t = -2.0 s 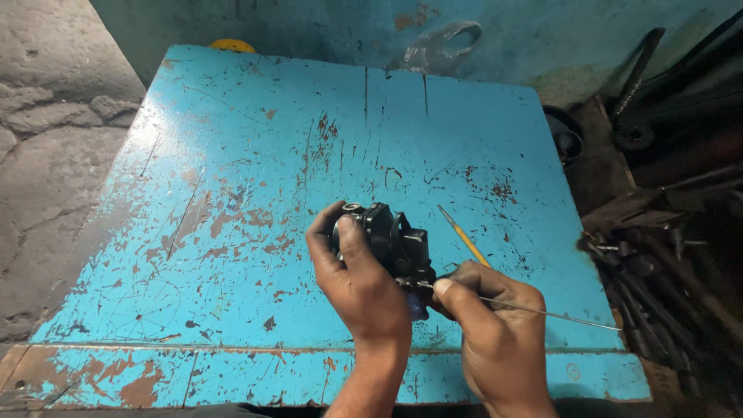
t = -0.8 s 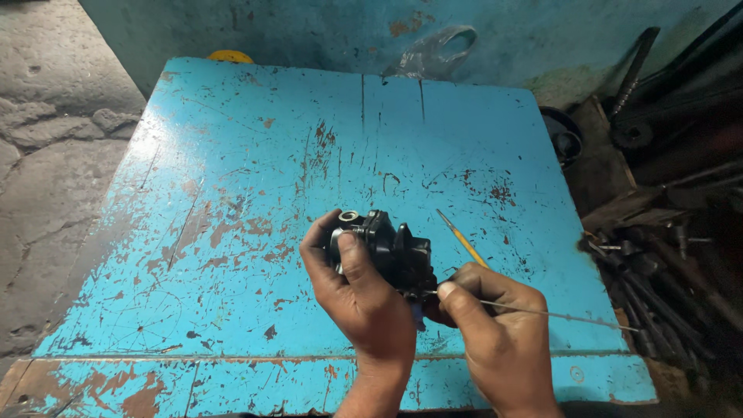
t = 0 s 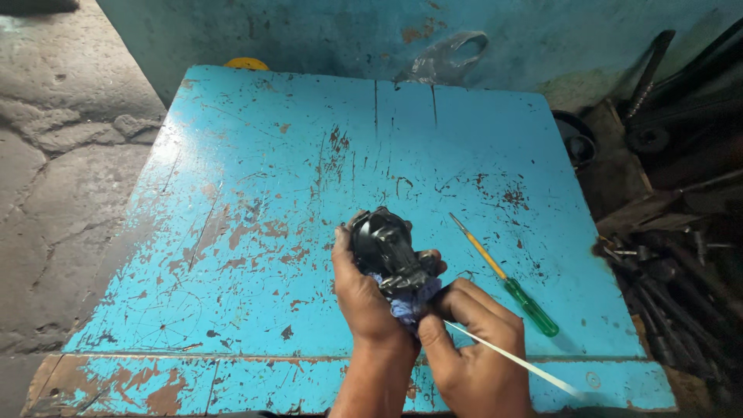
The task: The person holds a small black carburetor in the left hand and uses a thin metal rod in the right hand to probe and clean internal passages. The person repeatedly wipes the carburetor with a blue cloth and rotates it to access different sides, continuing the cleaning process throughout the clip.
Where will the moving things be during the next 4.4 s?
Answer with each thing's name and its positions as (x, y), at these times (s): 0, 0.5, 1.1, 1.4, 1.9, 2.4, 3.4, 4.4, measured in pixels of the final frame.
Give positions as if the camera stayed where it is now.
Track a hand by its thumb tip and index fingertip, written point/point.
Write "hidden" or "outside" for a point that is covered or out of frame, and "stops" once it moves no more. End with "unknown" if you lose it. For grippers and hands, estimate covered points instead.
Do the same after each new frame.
small black carburetor: (385, 251) (385, 260) (398, 256) (404, 254) (403, 254) (392, 256) (357, 242) (374, 248)
thin metal rod: (509, 355) (510, 380) (565, 340) (535, 335) (518, 338) (466, 347) hidden (559, 316)
blue cloth: (411, 307) (408, 305) (429, 315) (426, 314) (425, 311) (414, 304) (392, 291) (405, 295)
left hand: (337, 233)/(384, 220) (333, 241)/(375, 228) (343, 238)/(366, 220) (351, 239)/(370, 229) (352, 241)/(364, 230) (340, 256)/(350, 241) (301, 243)/(318, 231) (321, 243)/(330, 230)
right hand: (429, 320)/(430, 313) (422, 339)/(440, 345) (467, 312)/(466, 318) (449, 308)/(446, 304) (442, 307)/(444, 299) (418, 303)/(424, 291) (488, 285)/(460, 304) (511, 299)/(506, 291)

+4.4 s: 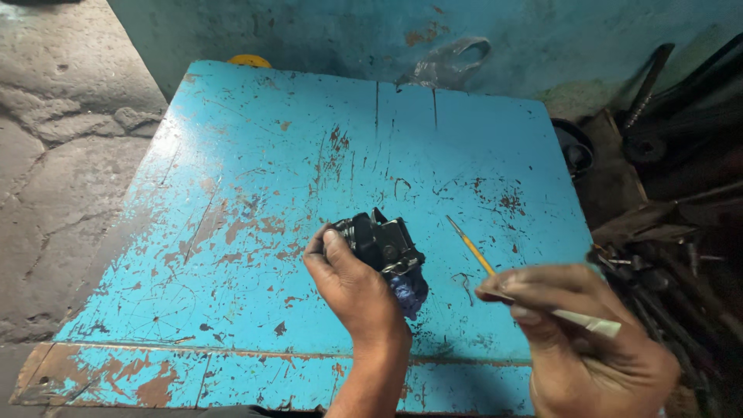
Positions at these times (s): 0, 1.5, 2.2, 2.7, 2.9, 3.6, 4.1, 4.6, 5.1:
small black carburetor: (378, 244) (429, 238) (376, 256) (421, 236) (429, 243) (428, 244) (417, 247) (400, 241) (376, 234)
thin metal rod: (563, 315) (552, 337) (584, 314) (607, 298) (599, 294) (582, 294) (560, 323) (534, 289) (498, 304)
blue cloth: (407, 291) (448, 306) (397, 301) (441, 298) (447, 304) (447, 308) (445, 302) (436, 301) (404, 289)
left hand: (326, 236)/(335, 224) (411, 235)/(403, 222) (348, 234)/(371, 234) (380, 225)/(392, 222) (386, 227)/(399, 224) (384, 231)/(401, 228) (382, 243)/(375, 229) (357, 248)/(361, 234) (326, 236)/(353, 229)
right hand: (515, 297)/(511, 289) (485, 302)/(489, 293) (393, 300)/(391, 291) (520, 273)/(524, 269) (515, 271)/(517, 263) (504, 276)/(504, 262) (490, 282)/(488, 267) (489, 276)/(484, 265) (446, 307)/(442, 302)

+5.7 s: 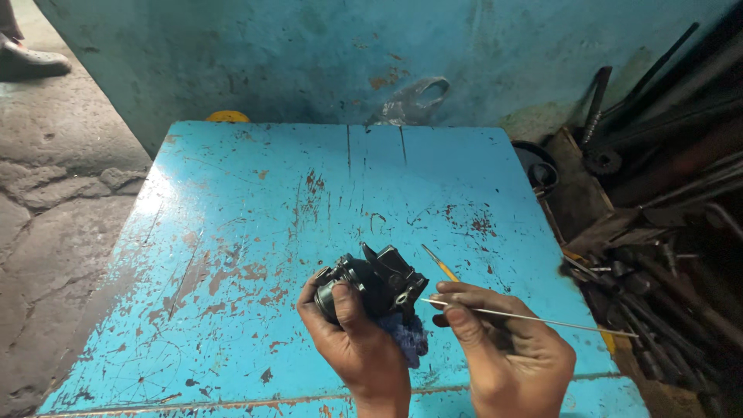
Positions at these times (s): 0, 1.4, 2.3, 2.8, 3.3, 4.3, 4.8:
small black carburetor: (374, 283) (362, 278) (357, 275) (368, 275) (351, 277) (381, 288) (370, 290)
thin metal rod: (529, 318) (482, 326) (475, 352) (503, 307) (437, 352) (445, 313) (439, 314)
blue cloth: (406, 338) (391, 333) (381, 332) (387, 335) (369, 331) (406, 331) (398, 314)
left hand: (334, 290)/(330, 272) (321, 288)/(328, 271) (316, 279)/(328, 264) (320, 276)/(337, 259) (299, 281)/(327, 262) (352, 277)/(342, 267) (341, 279)/(330, 275)
right hand: (456, 303)/(456, 294) (424, 324)/(426, 336) (434, 353)/(436, 357) (469, 296)/(450, 288) (390, 333)/(394, 325) (406, 314)/(415, 304) (395, 316)/(398, 308)

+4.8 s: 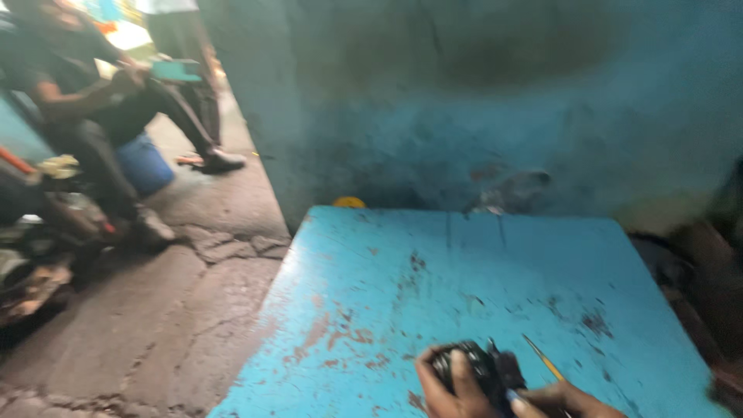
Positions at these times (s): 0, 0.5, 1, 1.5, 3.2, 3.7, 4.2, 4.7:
small black carburetor: (484, 372) (474, 356) (489, 368) (492, 369) (514, 387) (501, 368) (495, 367) (502, 373)
thin metal rod: (561, 408) (553, 404) outside outside hidden outside outside outside
blue cloth: (514, 403) (508, 396) (528, 405) outside (548, 417) (525, 417) outside outside
left hand: (456, 355)/(445, 350) (446, 345)/(445, 342) (468, 361)/(453, 351) (450, 362)/(458, 355) (487, 361)/(469, 346) (477, 350)/(473, 342) (471, 354)/(463, 342) (454, 345)/(487, 346)
right hand: (511, 404)/(514, 396) (530, 384)/(519, 365) (549, 392)/(543, 378) (568, 405)/(565, 402) (540, 390)/(530, 401) (540, 383)/(534, 403) (536, 383)/(530, 406) (571, 392)/(552, 364)

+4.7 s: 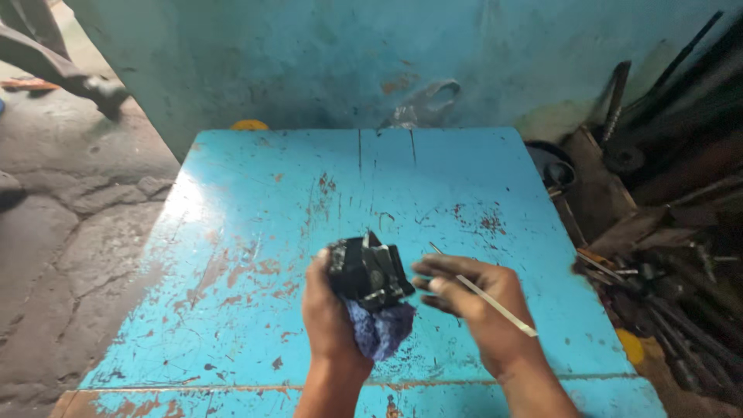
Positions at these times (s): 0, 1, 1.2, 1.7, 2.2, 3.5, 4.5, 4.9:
small black carburetor: (369, 273) (424, 310) (445, 324) (372, 273) (355, 273) (382, 261) (400, 250) (398, 247)
thin metal rod: (488, 297) (488, 323) (483, 318) (559, 299) (452, 348) (453, 314) (524, 331) (506, 323)
blue cloth: (381, 327) hidden hidden (387, 337) (386, 323) (404, 308) (434, 298) (431, 289)
left hand: (320, 253)/(355, 249) (437, 303)/(436, 295) (421, 297)/(441, 285) (321, 268)/(380, 256) (318, 273)/(355, 244) (376, 286)/(364, 230) (440, 295)/(379, 226) (430, 304)/(372, 221)
right hand: (431, 279)/(418, 257) (459, 252)/(444, 282) (557, 249)/(479, 243) (496, 270)/(457, 269) (404, 322)/(401, 303) (418, 302)/(418, 296) (449, 283)/(440, 275) (447, 284)/(447, 274)

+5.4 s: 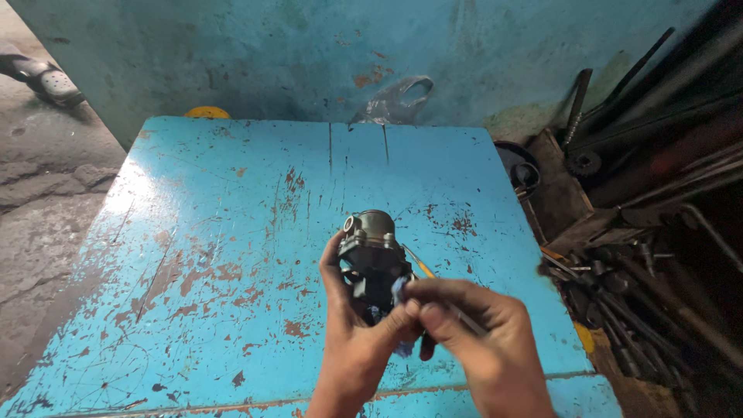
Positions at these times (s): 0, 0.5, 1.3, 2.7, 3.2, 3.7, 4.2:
small black carburetor: (374, 261) (368, 260) (331, 255) (319, 270) (304, 269) (336, 263) (344, 266)
thin metal rod: (474, 326) (482, 297) (386, 272) hidden (394, 319) hidden hidden
blue cloth: (403, 308) (400, 317) (385, 295) (380, 292) (370, 289) (391, 294) (394, 284)
left hand: (412, 305)/(347, 230) (386, 304)/(350, 239) (373, 290)/(307, 236) (351, 293)/(310, 250) (342, 289)/(313, 249) (362, 294)/(344, 248) (374, 306)/(345, 250)
right hand: (431, 307)/(413, 295) (454, 289)/(437, 260) (407, 312)/(403, 308) (387, 345)/(385, 289) (414, 336)/(410, 343) (390, 315)/(392, 288) (397, 308)/(398, 305)

